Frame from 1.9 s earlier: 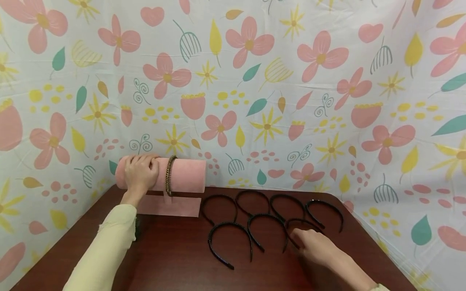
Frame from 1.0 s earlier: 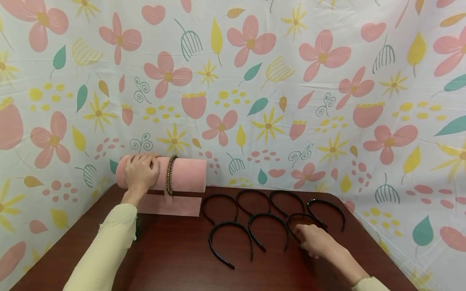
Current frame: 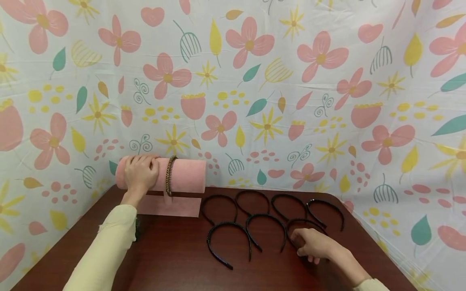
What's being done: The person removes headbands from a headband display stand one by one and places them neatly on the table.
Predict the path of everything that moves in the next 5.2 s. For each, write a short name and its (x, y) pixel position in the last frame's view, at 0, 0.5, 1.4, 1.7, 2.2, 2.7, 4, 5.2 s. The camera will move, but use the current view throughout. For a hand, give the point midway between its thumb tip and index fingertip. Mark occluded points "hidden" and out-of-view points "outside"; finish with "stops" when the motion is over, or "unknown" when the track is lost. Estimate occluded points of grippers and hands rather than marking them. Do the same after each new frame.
thin black headband: (228, 241) (228, 241) (228, 241) (228, 241) (228, 241) (224, 239) (221, 230) (214, 233)
right hand: (302, 248) (307, 246) (300, 241) (294, 234) (267, 238) (252, 250) (238, 225) (210, 201)

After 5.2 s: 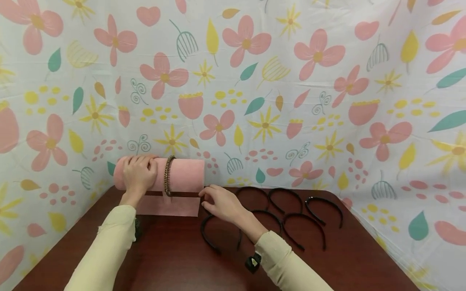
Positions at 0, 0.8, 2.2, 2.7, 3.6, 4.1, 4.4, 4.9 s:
gold beaded headband: (167, 175) (167, 175) (168, 176) (169, 176) (183, 176) (198, 177) (206, 177) (218, 175)
right hand: (209, 200) (185, 184) (170, 180) (171, 179) (186, 178) (199, 178) (206, 179) (220, 180)

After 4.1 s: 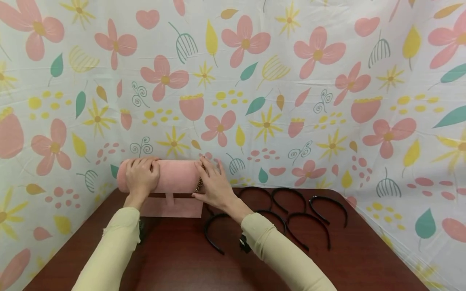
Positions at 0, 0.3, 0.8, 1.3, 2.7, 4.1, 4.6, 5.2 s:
gold beaded headband: (199, 178) (208, 178) (220, 175) (238, 179) (305, 190) (343, 227) (342, 231) (346, 237)
right hand: (201, 179) (208, 180) (222, 181) (238, 185) (304, 193) (339, 222) (338, 223) (339, 227)

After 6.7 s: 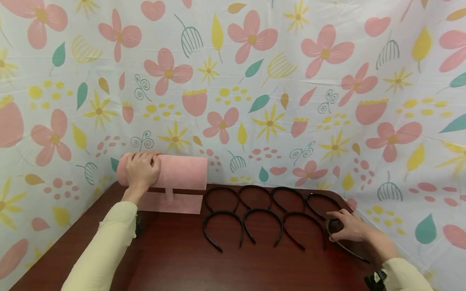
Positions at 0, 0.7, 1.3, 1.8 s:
right hand: (336, 225) (331, 222) (329, 216) (327, 212)

